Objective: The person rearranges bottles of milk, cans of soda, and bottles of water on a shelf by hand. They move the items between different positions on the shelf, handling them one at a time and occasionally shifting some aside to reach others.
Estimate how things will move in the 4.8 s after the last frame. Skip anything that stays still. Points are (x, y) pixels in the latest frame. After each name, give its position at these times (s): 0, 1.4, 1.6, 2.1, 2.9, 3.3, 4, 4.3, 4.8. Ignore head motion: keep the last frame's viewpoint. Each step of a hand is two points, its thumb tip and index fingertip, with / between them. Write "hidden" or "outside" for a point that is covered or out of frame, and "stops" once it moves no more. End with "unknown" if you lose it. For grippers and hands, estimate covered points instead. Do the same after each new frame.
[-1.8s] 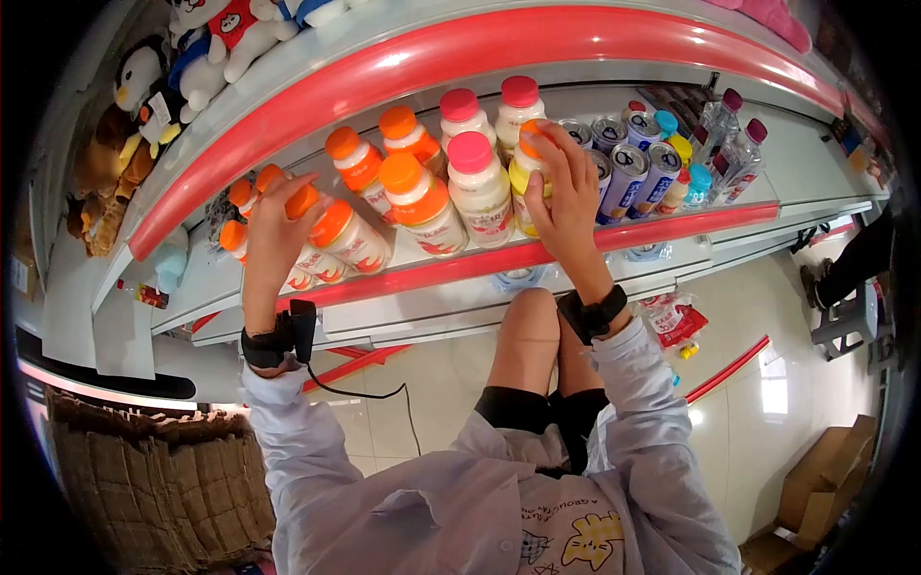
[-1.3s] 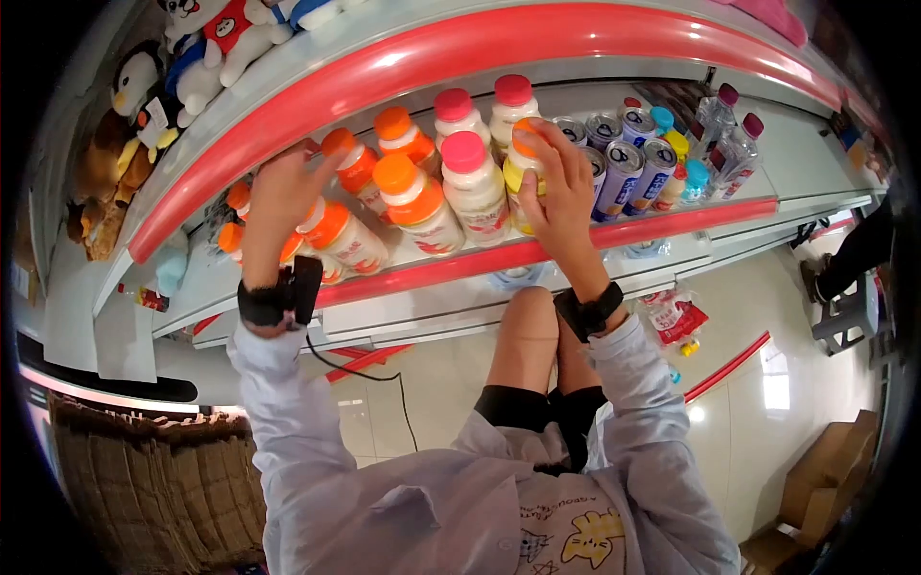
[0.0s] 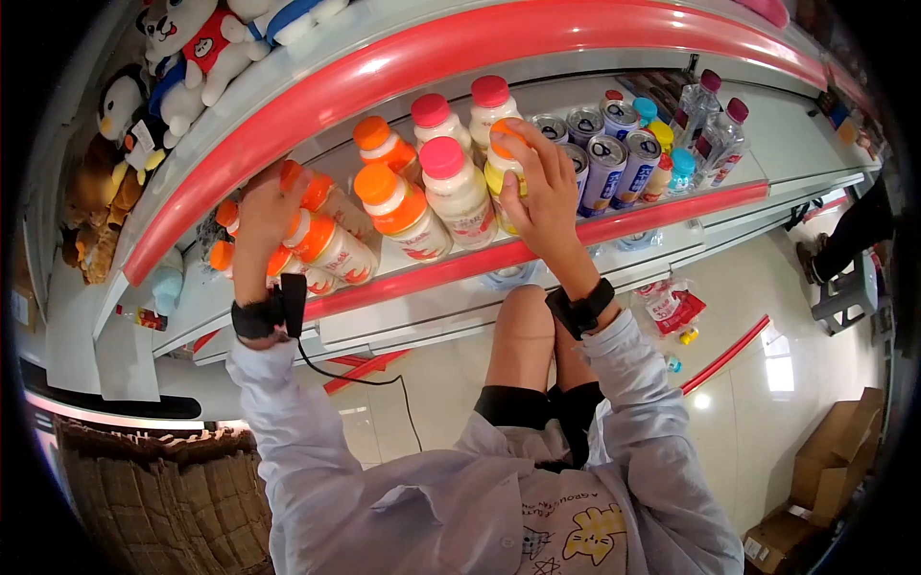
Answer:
orange-capped milk bottle: (319, 194) (300, 187) stops
orange-capped milk bottle: (401, 214) (371, 228) (372, 228) (380, 232) (380, 232) (361, 223) (356, 221) (355, 219) (325, 209)
orange-capped milk bottle: (391, 155) (391, 155) (391, 155) (398, 171) (382, 179) (363, 172) stops
left hand: (304, 177)/(290, 153) (346, 203)/(341, 175) (355, 198)/(345, 174) (385, 138)/(362, 118) (363, 161)/(345, 134) (418, 249)/(415, 235) (406, 253)/(404, 244) (409, 248)/(409, 236) (465, 180)/(446, 132)

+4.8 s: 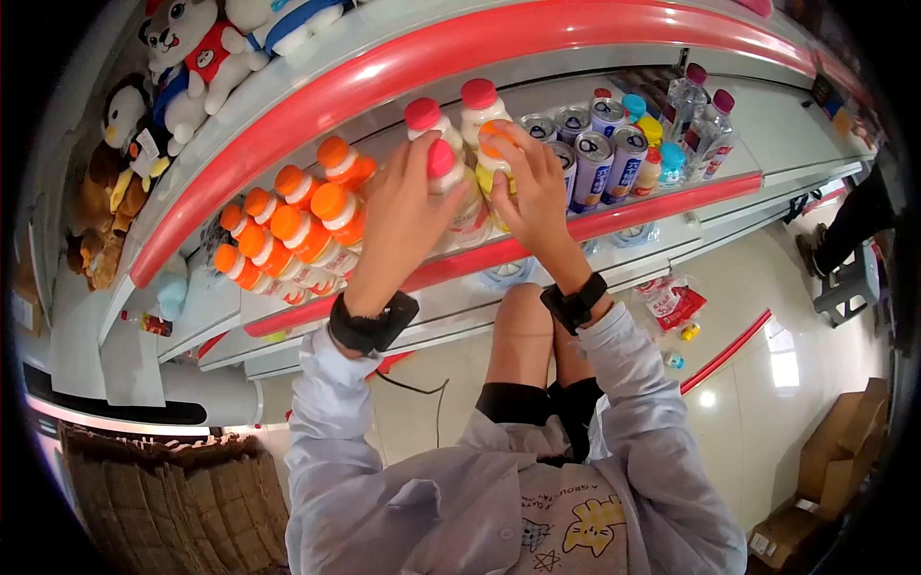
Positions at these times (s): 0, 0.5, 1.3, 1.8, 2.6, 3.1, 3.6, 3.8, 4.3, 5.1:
pink-capped milk bottle: (453, 188) (417, 209) (416, 219) stops
pink-capped milk bottle: (430, 126) (430, 126) (437, 150) (413, 152) hidden hidden hidden hidden hidden hidden
pink-capped milk bottle: (482, 114) (482, 114) (482, 114) (482, 114) (482, 114) (482, 111) (449, 126) stops
yellow bottle with orange cap: (494, 177) (494, 177) (495, 169) (493, 168) (455, 195) (460, 188) stops
blue and white can: (567, 165) (567, 165) (567, 165) (567, 165) (567, 165) (567, 165) (567, 165) (567, 165) (535, 184) (513, 189)
left hand: (455, 178)/(436, 134) (417, 194)/(410, 140) (422, 129)/(414, 105) (406, 131)/(394, 111) (427, 134)/(423, 120) (428, 131)/(413, 110) (429, 134)/(426, 104) stops
right hand: (499, 175)/(488, 139) (500, 175)/(486, 139) (498, 176)/(484, 139) (499, 176)/(484, 137) (438, 176)/(444, 138) (468, 111)/(484, 95) (441, 122)/(446, 101) (478, 123)/(482, 99) (527, 173)/(540, 142) (522, 138)/(533, 110)

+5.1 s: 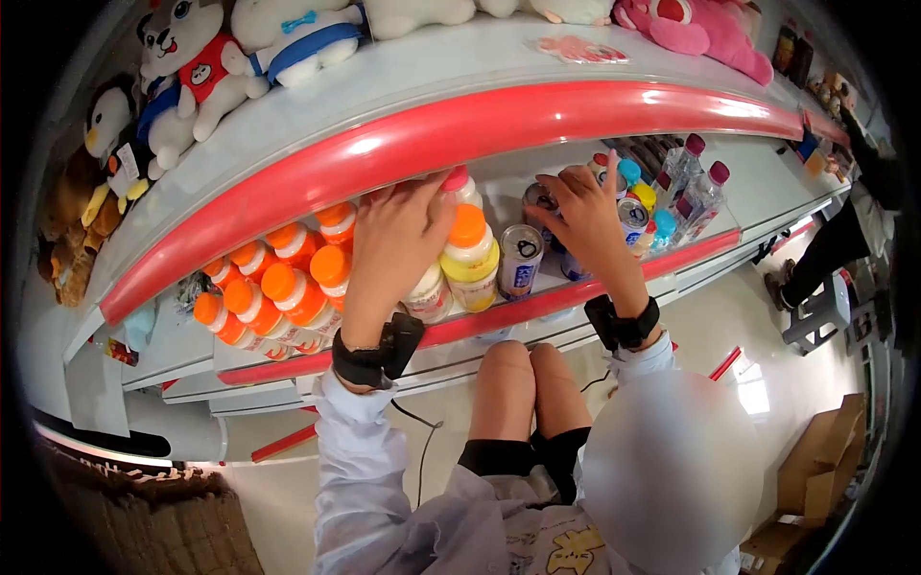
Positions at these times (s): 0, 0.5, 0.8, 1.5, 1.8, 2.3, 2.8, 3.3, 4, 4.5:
blue and white can: (540, 206) (503, 214) stops
blue and white can: (573, 263) (573, 263) (593, 240) (566, 254) stops
blue and white can: (573, 196) (573, 196) (573, 196) (573, 196) (579, 195) (546, 206) stops
blue and white can: (632, 220) (632, 220) (632, 220) (632, 220) (632, 220) (632, 220) (632, 220) (627, 238) (591, 244) (591, 244)
blue and white can: (604, 189) (604, 189) (604, 189) (604, 189) (604, 189) (604, 189) (604, 189) (604, 189) (604, 189) (582, 193)
left hand: (448, 204)/(447, 165) (451, 202)/(448, 168) (454, 201)/(449, 168) (452, 200)/(449, 169) (448, 201)/(451, 167) (447, 203)/(448, 171) (450, 201)/(449, 169) (583, 271)/(589, 208) (568, 271)/(598, 214) unknown
right hand: (533, 210)/(545, 180) (498, 211)/(514, 189) (600, 224)/(609, 204) (565, 243)/(580, 213) (570, 203)/(582, 179) (535, 212)/(555, 188) (555, 252)/(579, 210) (632, 223)/(647, 202) (634, 185)/(640, 172) (596, 182)/(594, 185)

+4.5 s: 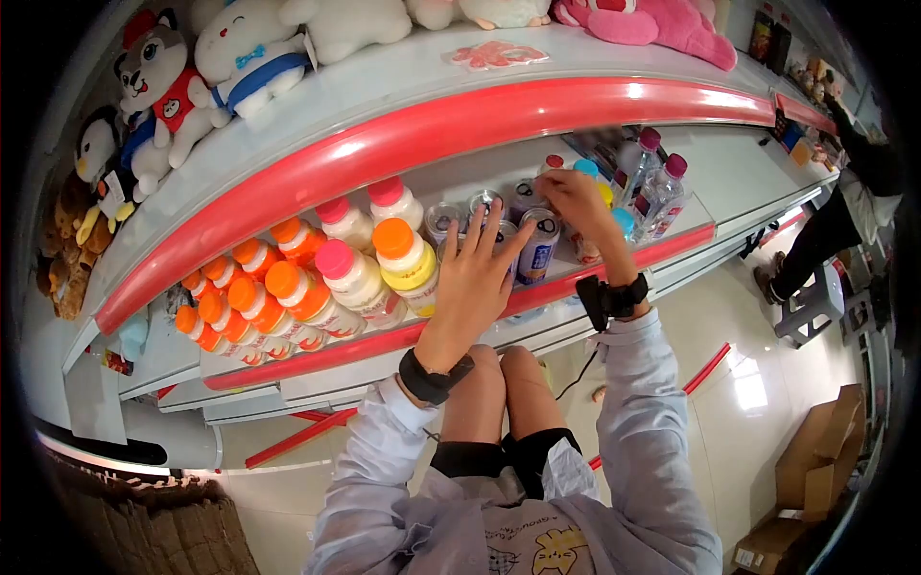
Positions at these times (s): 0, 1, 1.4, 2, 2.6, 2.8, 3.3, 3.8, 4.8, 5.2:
small red-capped yogurt bottle: (586, 247) (572, 252) stops
small red-capped yogurt bottle: (585, 208) (585, 208) (585, 208) (563, 210) stops
small red-capped yogurt bottle: hidden (574, 188) (574, 188) (574, 188) (574, 188) (574, 188) (574, 188) (574, 188) (549, 186) (547, 185)
right hand: (540, 185)/(540, 187) (573, 247)/(580, 224) (591, 205)/(598, 193) (551, 210)/(561, 203) (573, 242)/(574, 243) (572, 239)/(575, 236) (552, 211)/(550, 194) (560, 214)/(556, 197) (546, 193)/(546, 177) (536, 194)/(533, 182)

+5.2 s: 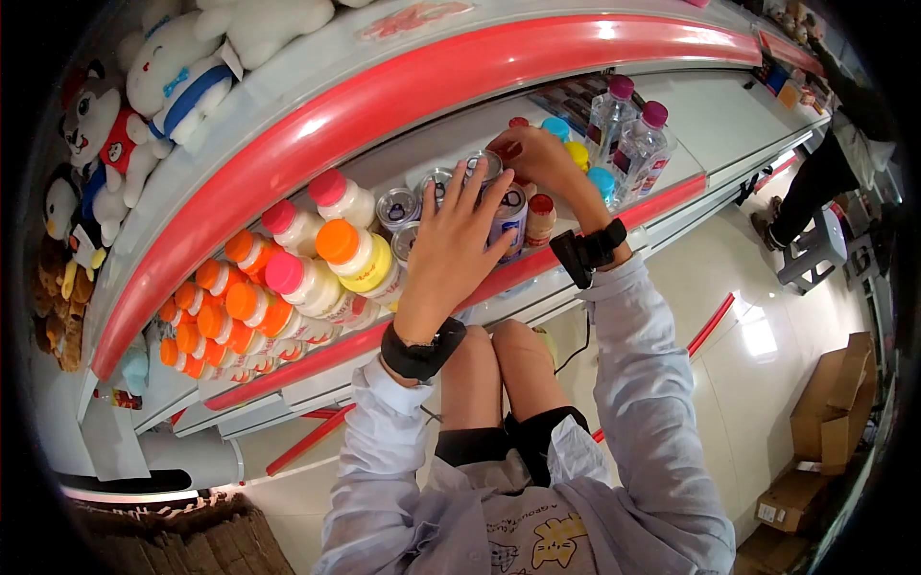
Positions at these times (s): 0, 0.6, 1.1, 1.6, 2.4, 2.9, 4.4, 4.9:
small red-capped yogurt bottle: (518, 125) (518, 125) (516, 137) (510, 133) (492, 138) stops
right hand: (500, 164)/(496, 150) (507, 159)/(504, 145) (520, 131)/(518, 111) (508, 133)/(504, 118) (547, 155)/(526, 149) (546, 158)/(515, 167) (532, 155)/(505, 158) (567, 168)/(559, 148)

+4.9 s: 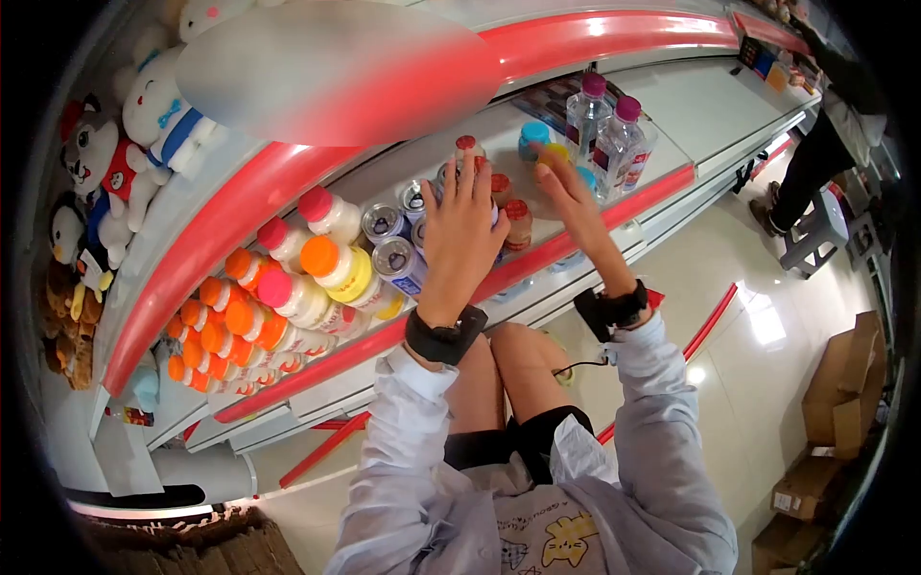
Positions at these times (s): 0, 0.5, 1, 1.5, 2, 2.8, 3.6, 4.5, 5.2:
small blue-lidded jar: (586, 181) (553, 206) (543, 202) stops
small yellow jar: (555, 154) (555, 154) (543, 160) (522, 175) stops
small blue-lidded jar: (534, 138) (534, 138) (534, 138) (530, 137) (495, 152) stops
left hand: (500, 216)/(484, 165) (489, 186)/(467, 148) (485, 189)/(465, 152) (485, 188)/(466, 150) (484, 188)/(465, 152) (486, 189)/(465, 155) (457, 159)/(461, 154) (468, 151)/(474, 146) (498, 170)/(481, 141)
right hand: (541, 170)/(535, 151) (557, 209)/(553, 180) (534, 165)/(539, 147) (523, 135)/(528, 116) (497, 147)/(495, 134) (549, 217)/(556, 185) (538, 236)/(559, 188) (541, 231)/(561, 187) (611, 202)/(633, 177)

